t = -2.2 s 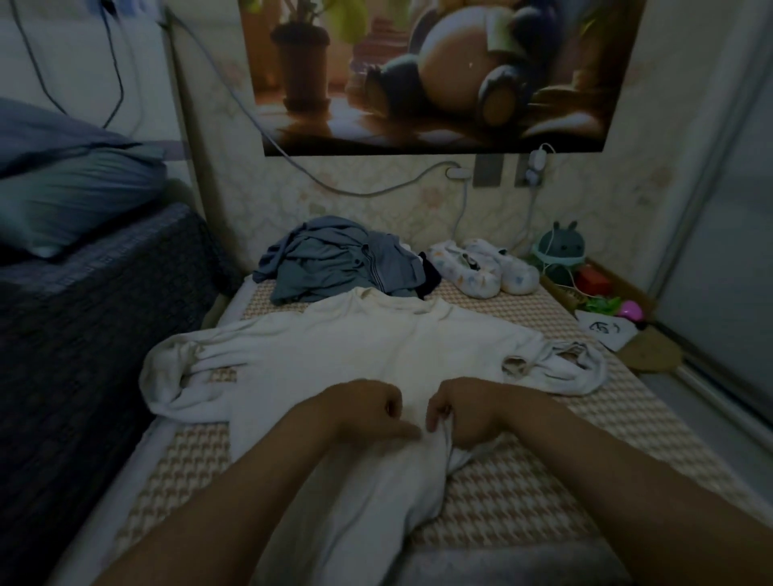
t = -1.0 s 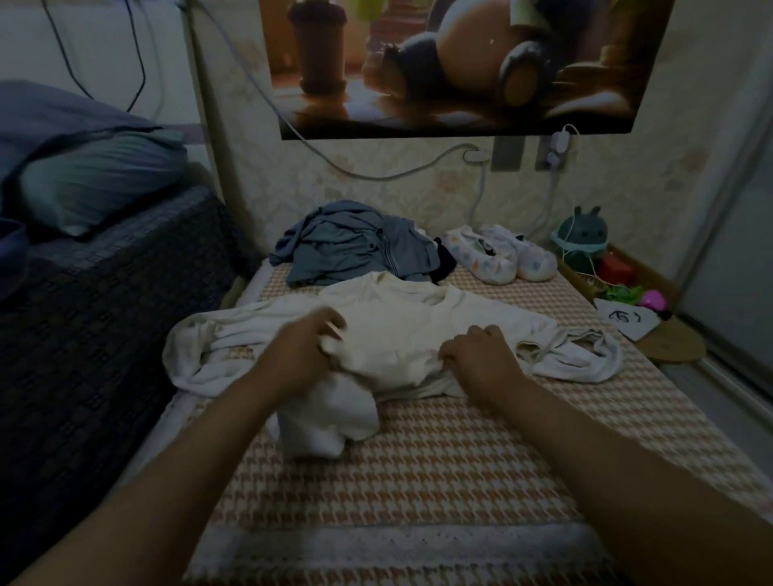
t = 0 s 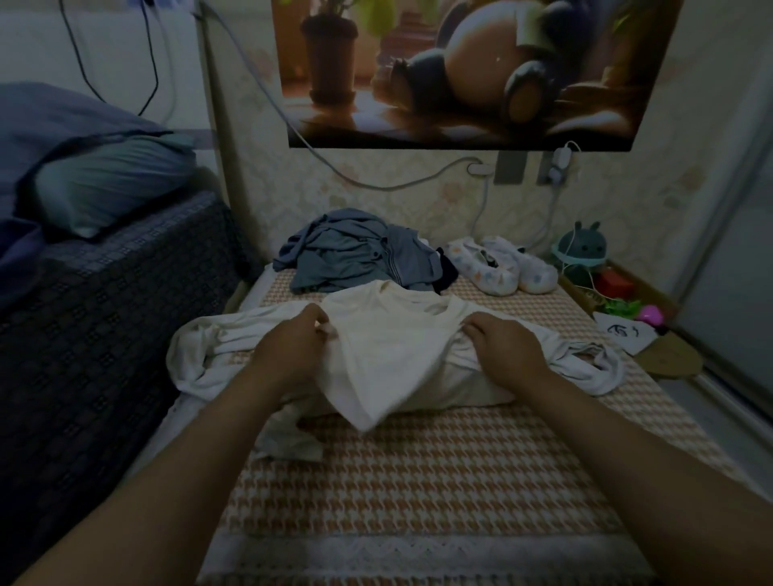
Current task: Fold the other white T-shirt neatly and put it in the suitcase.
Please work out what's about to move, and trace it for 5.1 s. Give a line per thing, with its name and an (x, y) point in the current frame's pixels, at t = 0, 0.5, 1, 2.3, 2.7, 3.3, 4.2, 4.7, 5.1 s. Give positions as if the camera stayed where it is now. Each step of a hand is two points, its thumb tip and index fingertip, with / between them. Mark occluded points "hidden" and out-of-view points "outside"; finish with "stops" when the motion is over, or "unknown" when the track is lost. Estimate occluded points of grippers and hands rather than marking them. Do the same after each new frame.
white long-sleeved T-shirt: (389, 350) (397, 349) (417, 396) (450, 378) (445, 377) (398, 383) (397, 439) (404, 436) (402, 405)
left hand: (317, 328)/(325, 321) (387, 409)/(401, 378) (454, 504)/(476, 506) (459, 297)/(454, 300) (469, 328)/(465, 304) (350, 426)/(330, 421) (396, 539)/(397, 483) (426, 516)/(428, 502) (461, 418)/(444, 406)
right hand: (468, 324)/(466, 330) (444, 375)/(437, 370) (505, 455)/(503, 484) (556, 331)/(561, 326) (495, 348)/(490, 329) (359, 416)/(357, 381) (457, 475)/(447, 463) (556, 544)/(506, 487) (515, 372)/(515, 373)

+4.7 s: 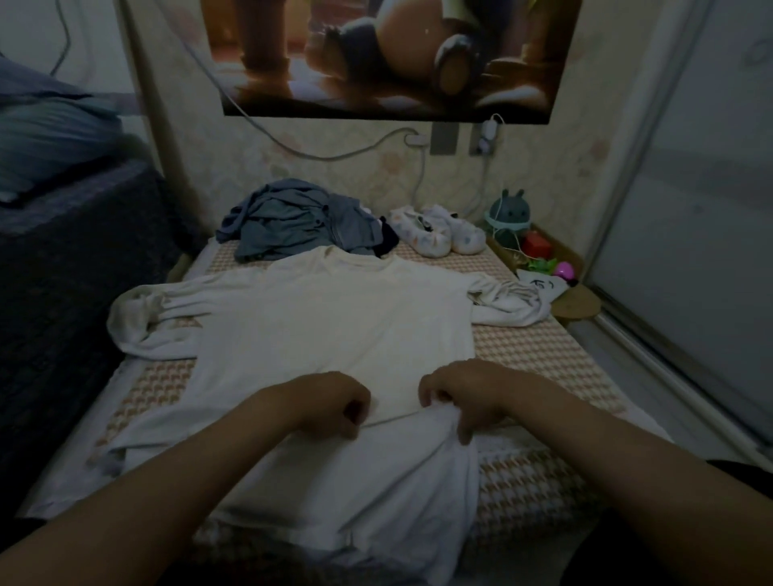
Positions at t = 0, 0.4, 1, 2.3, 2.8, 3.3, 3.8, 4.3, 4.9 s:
white long-sleeved T-shirt: (338, 369) (334, 342) (335, 332) (356, 304) (327, 307) (315, 317) (326, 305) (325, 312) (324, 331)
left hand: (357, 429)/(359, 418) (381, 345)/(369, 339) (336, 371)/(337, 367) (332, 246)/(316, 211) (296, 305)/(285, 312) (231, 285)/(211, 282) (205, 329)/(181, 308) (204, 354)/(213, 353) (376, 386)/(369, 362)
right hand: (461, 438)/(425, 403) (431, 310)/(431, 311) (409, 408)/(387, 363) (435, 248)/(434, 226) (331, 305)/(332, 298) (304, 294)/(303, 270) (317, 356)/(292, 323) (326, 361)/(297, 349) (431, 334)/(443, 320)

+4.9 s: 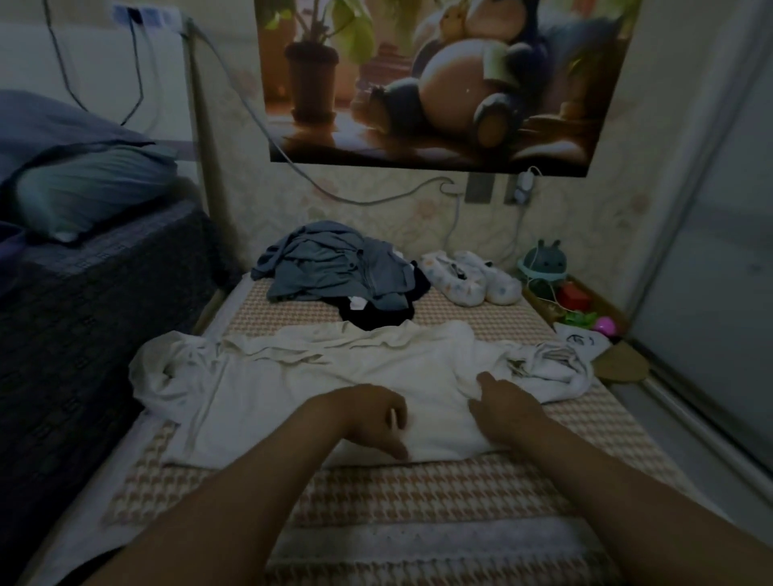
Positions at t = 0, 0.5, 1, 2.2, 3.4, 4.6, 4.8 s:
white long-sleeved T-shirt: (356, 387) (362, 395) (373, 406) (339, 403) (363, 391) (356, 403) (357, 402)
left hand: (411, 456)/(403, 426) (446, 429)/(450, 431) (368, 349)/(367, 344) (268, 315)/(268, 300) (180, 388)/(176, 391) (493, 447)/(485, 402) (504, 452)/(500, 394)
right hand: (469, 396)/(482, 380) (512, 402)/(516, 396) (453, 343)/(449, 323) (325, 352)/(313, 333) (239, 422)/(246, 387) (507, 410)/(531, 429) (515, 398)/(538, 425)

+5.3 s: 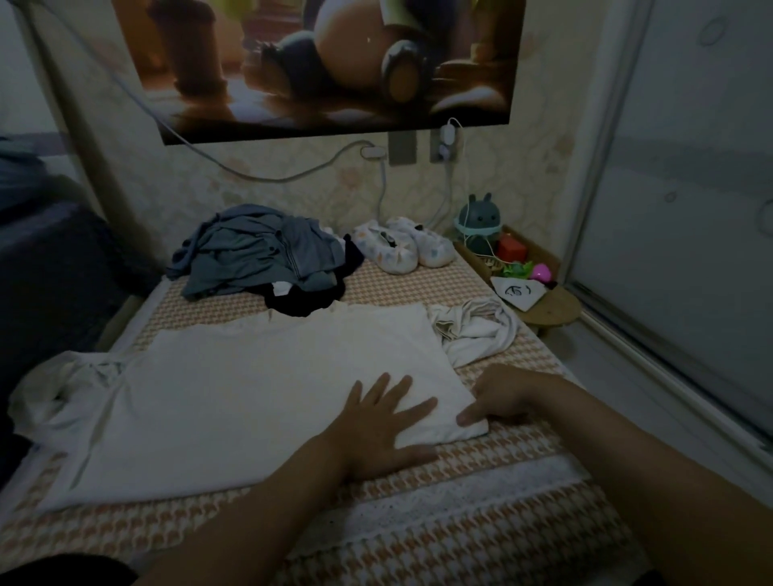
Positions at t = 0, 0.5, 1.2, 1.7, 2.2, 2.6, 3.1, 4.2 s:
white long-sleeved T-shirt: (272, 399) (282, 387) (315, 379) (329, 379) (293, 398) stops
left hand: (431, 447)/(435, 397) (426, 351)/(425, 348) (466, 341)/(455, 315) (401, 274)/(412, 270) (227, 350)/(237, 340) (286, 362)/(296, 364) (268, 369)/(275, 356) (238, 397)/(251, 396)
right hand: (457, 422)/(486, 405) (474, 327)/(465, 328) (519, 328)/(535, 319) (491, 292)/(499, 273) (364, 371)/(343, 364) (401, 370)/(383, 357) (394, 331)/(382, 319) (396, 386)/(373, 362)

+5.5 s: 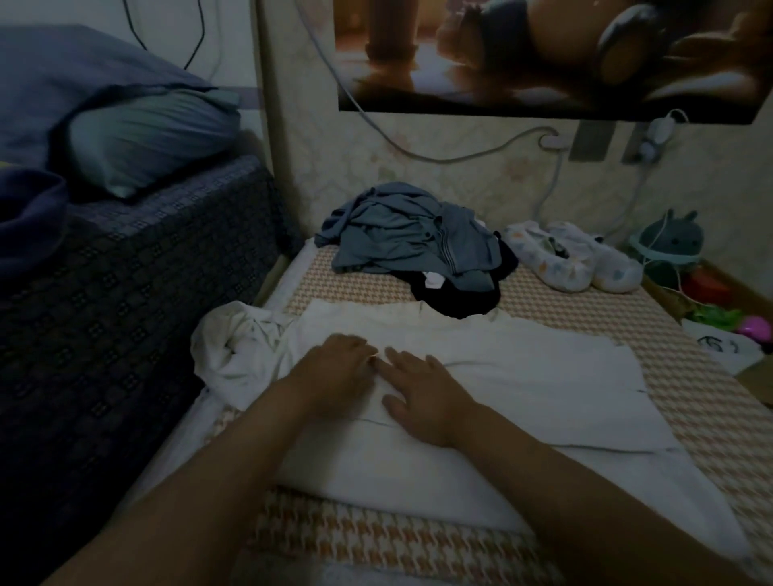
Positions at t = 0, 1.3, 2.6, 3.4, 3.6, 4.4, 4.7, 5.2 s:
white long-sleeved T-shirt: (453, 417) (419, 395) (433, 415) (435, 415) (442, 417) (457, 421) stops
left hand: (373, 372)/(374, 349) (223, 359)/(199, 341) (308, 363)/(310, 355) (310, 386)/(326, 386) (330, 400)/(346, 392) (375, 330)/(378, 328) (352, 340)/(364, 318) (421, 398)/(429, 395)
right hand: (385, 394)/(377, 354) (247, 395)/(241, 378) (427, 375)/(435, 349) (467, 336)/(464, 320) (477, 353)/(480, 360) (512, 350)/(498, 344) (488, 387)/(512, 368) (511, 338)/(533, 368)

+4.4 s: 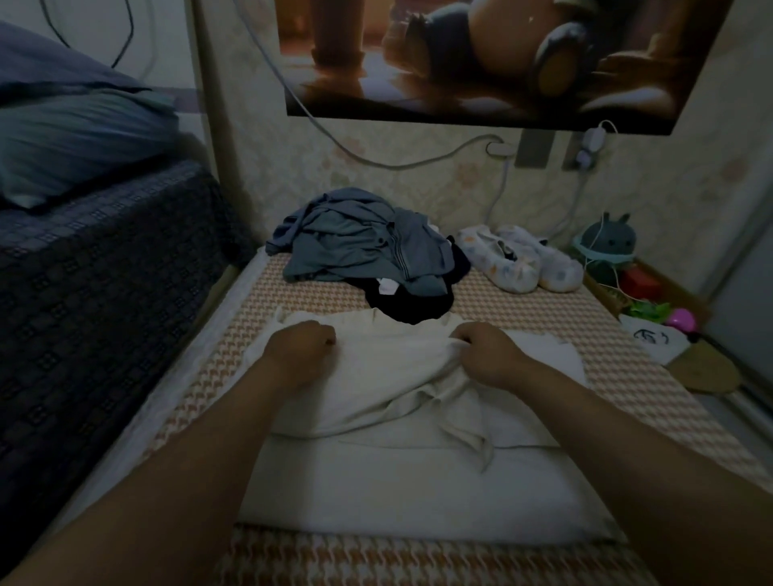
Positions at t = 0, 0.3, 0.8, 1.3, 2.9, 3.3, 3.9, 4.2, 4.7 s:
white long-sleeved T-shirt: (411, 429) (409, 429) (408, 426) (413, 424) (389, 413) (370, 416) (449, 430) (474, 431) (462, 432)
left hand: (325, 341)/(329, 338) (301, 353)/(314, 328) (370, 410)/(378, 406) (412, 425)/(418, 421) (221, 393)/(222, 406) (217, 408)/(210, 401) (437, 403)/(422, 395) (487, 408)/(485, 417) (419, 374)/(409, 347)
right hand: (462, 354)/(448, 349) (439, 392)/(463, 372) (458, 343)/(483, 371) (517, 352)/(514, 351) (254, 362)/(242, 327) (276, 354)/(274, 356) (445, 318)/(435, 315) (489, 360)/(474, 332) (468, 337)/(460, 327)

